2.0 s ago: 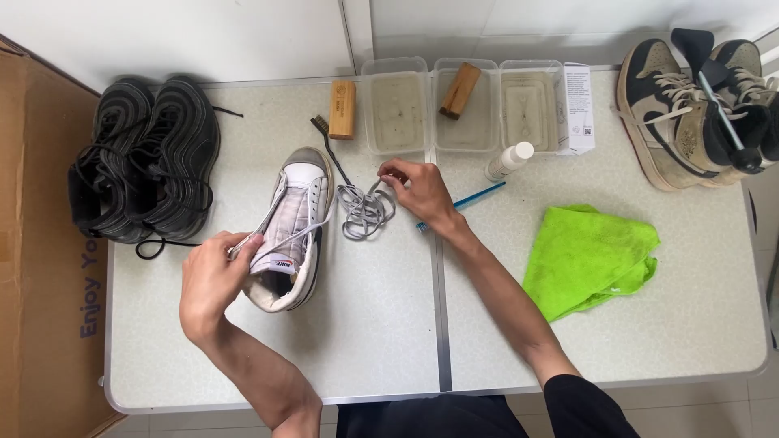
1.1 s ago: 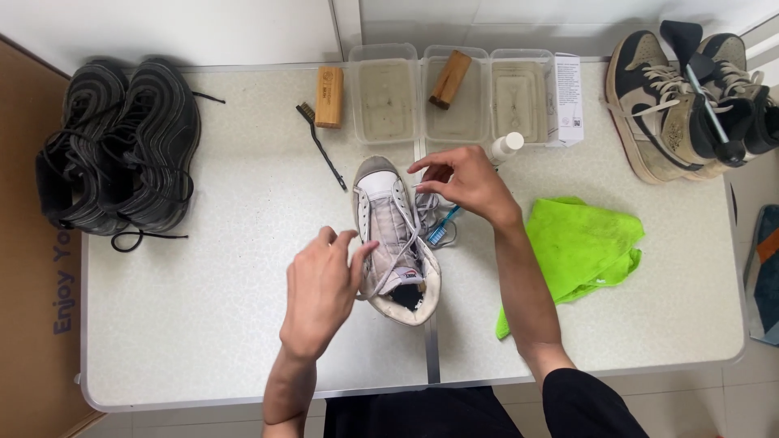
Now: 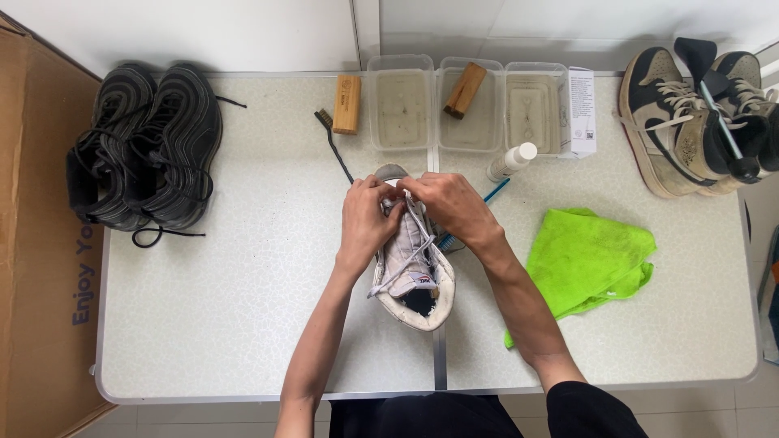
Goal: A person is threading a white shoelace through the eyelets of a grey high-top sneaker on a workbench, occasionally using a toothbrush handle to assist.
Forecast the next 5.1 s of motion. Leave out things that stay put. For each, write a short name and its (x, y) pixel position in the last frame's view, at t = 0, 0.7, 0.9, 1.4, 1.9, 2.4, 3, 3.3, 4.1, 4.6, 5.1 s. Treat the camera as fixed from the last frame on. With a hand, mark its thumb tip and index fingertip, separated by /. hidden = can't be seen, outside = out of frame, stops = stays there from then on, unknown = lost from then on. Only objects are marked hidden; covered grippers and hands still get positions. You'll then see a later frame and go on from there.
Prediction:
white shoelace: (414, 229) (416, 230) (418, 235) (418, 239) (387, 205) (377, 213) (372, 212) (370, 218) (317, 219) (366, 236) (464, 226)
left hand: (402, 206)/(402, 199) (406, 209)/(404, 202) (403, 209)/(402, 202) (396, 207)/(397, 205) (371, 201)/(367, 199) (379, 216)/(366, 216) (367, 221)/(371, 212) (368, 216)/(371, 211) (208, 231)/(210, 240) (367, 287)/(360, 283) (448, 245)/(440, 214)
right hand: (418, 191)/(404, 188) (404, 200)/(403, 185) (396, 212)/(386, 168) (403, 209)/(385, 174) (394, 205)/(376, 185) (384, 209)/(380, 203) (377, 208)/(378, 209) (369, 216)/(369, 199) (388, 213)/(379, 194) (397, 296)/(387, 248) (510, 228)/(501, 227)

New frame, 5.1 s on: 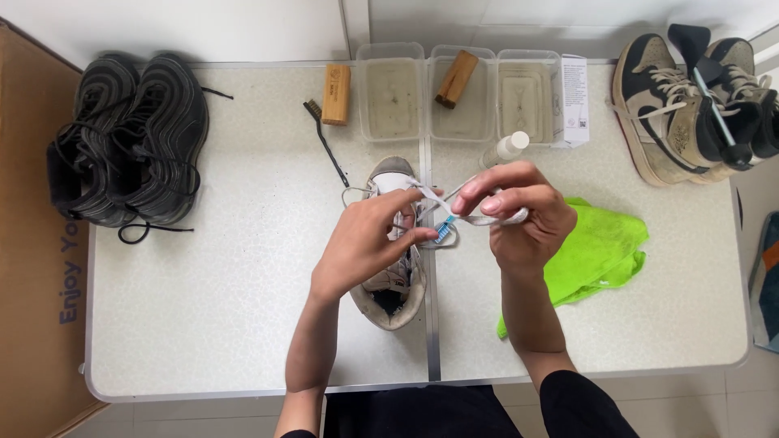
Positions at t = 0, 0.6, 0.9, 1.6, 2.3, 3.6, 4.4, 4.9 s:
grey-white high-top sneaker: (392, 262) (392, 262) (392, 262) (392, 262) (391, 244) (403, 253) (403, 265) (411, 293)
white shoelace: (453, 212) (347, 219) (348, 201) (345, 223) (375, 177) (415, 124) (357, 207) (397, 207)
left hand: (437, 232)/(428, 201) (393, 214)/(399, 224) (368, 196)/(391, 190) (386, 218)/(384, 185) (385, 197)/(386, 152) (401, 205)/(410, 170) (319, 225)/(357, 243) (457, 241)/(460, 243)
right hand: (497, 211)/(489, 211) (413, 215)/(396, 209) (460, 139)/(454, 140) (389, 174)/(386, 193) (394, 170)/(397, 173) (442, 60)/(436, 78) (453, 104)/(442, 105) (407, 247)/(386, 229)

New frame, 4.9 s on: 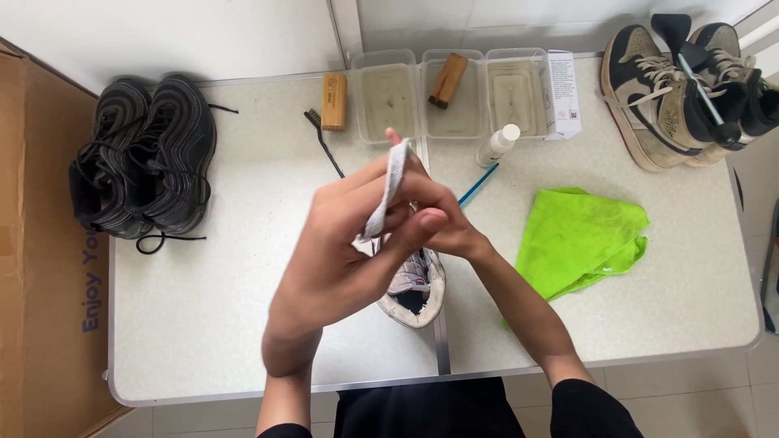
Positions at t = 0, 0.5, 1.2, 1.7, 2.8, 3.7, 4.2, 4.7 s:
grey-white high-top sneaker: (410, 270) (401, 253) (397, 223) (398, 249) (400, 254) (401, 266) (405, 257) (403, 258)
white shoelace: (389, 189) (398, 164) (472, 228) (389, 204) (383, 210) stops
left hand: (444, 214)/(448, 218) (410, 179)/(378, 206) (391, 345)/(485, 353) (369, 196)/(381, 175) (376, 207)/(376, 199) (386, 215)/(377, 207) (373, 202)/(375, 203) (376, 204)/(374, 206)
right hand: (407, 235)/(388, 222) (480, 144)/(444, 157) (387, 229)/(367, 201) (386, 177)/(383, 194) (400, 208)/(381, 170) (394, 218)/(392, 206) (386, 200)/(379, 201) (393, 195)/(394, 209)

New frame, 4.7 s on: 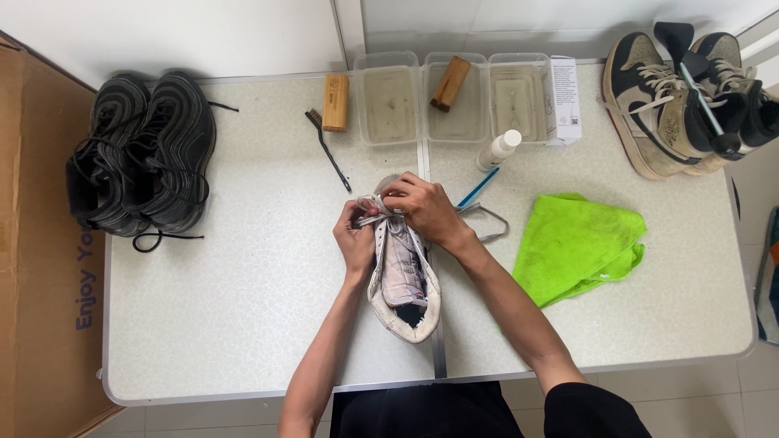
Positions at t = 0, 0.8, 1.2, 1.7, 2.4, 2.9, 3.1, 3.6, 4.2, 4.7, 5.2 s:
grey-white high-top sneaker: (402, 262) (400, 260) (402, 259) (402, 259) (400, 262) (381, 274) (385, 271) (396, 263) (404, 259) (402, 263) (404, 267)
white shoelace: (381, 213) (386, 214) (355, 196) (357, 214) (492, 214) (489, 212) (488, 211) (454, 203) (379, 199) (361, 223) (439, 227)
left hand: (375, 206)/(373, 208) (362, 196)/(366, 200) (282, 173)/(304, 187) (379, 206)/(377, 216) (394, 218)/(394, 214) (379, 216)/(379, 217) (379, 212)/(378, 214) (392, 204)/(393, 206) (353, 182)/(354, 191) (308, 239)/(298, 227) (365, 218)/(405, 189)
right hand: (392, 197)/(393, 212) (419, 198)/(404, 199) (430, 200)/(423, 200) (499, 265)/(481, 231) (413, 220)/(418, 221) (400, 227)/(404, 226) (406, 216)/(410, 216) (464, 188)/(464, 183) (405, 226)/(398, 202) (403, 223)/(396, 197) (474, 230)/(465, 225)

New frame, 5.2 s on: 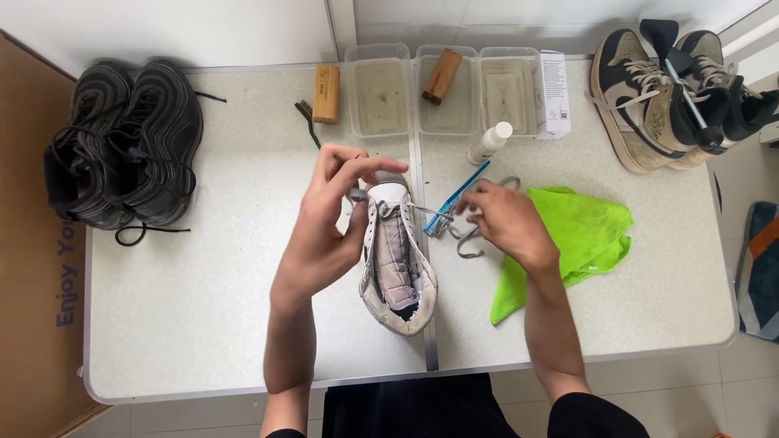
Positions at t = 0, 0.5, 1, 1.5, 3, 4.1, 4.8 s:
white shoelace: (432, 215) (449, 215) (428, 210) (408, 178) (392, 189) (386, 192) (322, 192)
left hand: (359, 203)/(400, 172) (403, 182)/(419, 173) (403, 192)/(417, 185) (410, 190)/(395, 127) (407, 195)/(411, 163) (398, 202)/(399, 170) (244, 160)/(241, 167)
right hand: (466, 220)/(457, 215) (464, 253)/(470, 252) (445, 224)/(443, 218) (416, 158)/(415, 149) (393, 175)/(386, 193) (393, 186)/(392, 205) (407, 174)/(410, 201)

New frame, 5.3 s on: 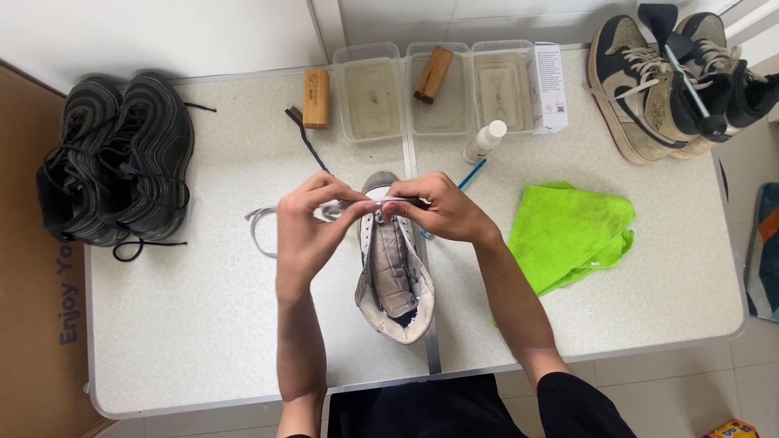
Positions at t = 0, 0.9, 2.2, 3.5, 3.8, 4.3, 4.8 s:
grey-white high-top sneaker: (392, 259) (392, 259) (395, 266) (372, 270) (372, 270) (391, 267) (393, 265)
white shoelace: (359, 206) (351, 199) (376, 179) (333, 207) (371, 208) (313, 197) (276, 175)
left hand: (377, 206)/(370, 202) (342, 186)/(342, 194) (392, 66)/(411, 77) (203, 131)/(254, 137) (243, 125)/(276, 125) (286, 48)/(327, 56) outside/(9, 90)
right hand: (378, 201)/(382, 218) (361, 200)/(365, 219) (365, 218)/(367, 225) (498, 142)/(461, 127) (614, 106)/(552, 105) (358, 236)/(372, 208) (364, 237)/(367, 211)

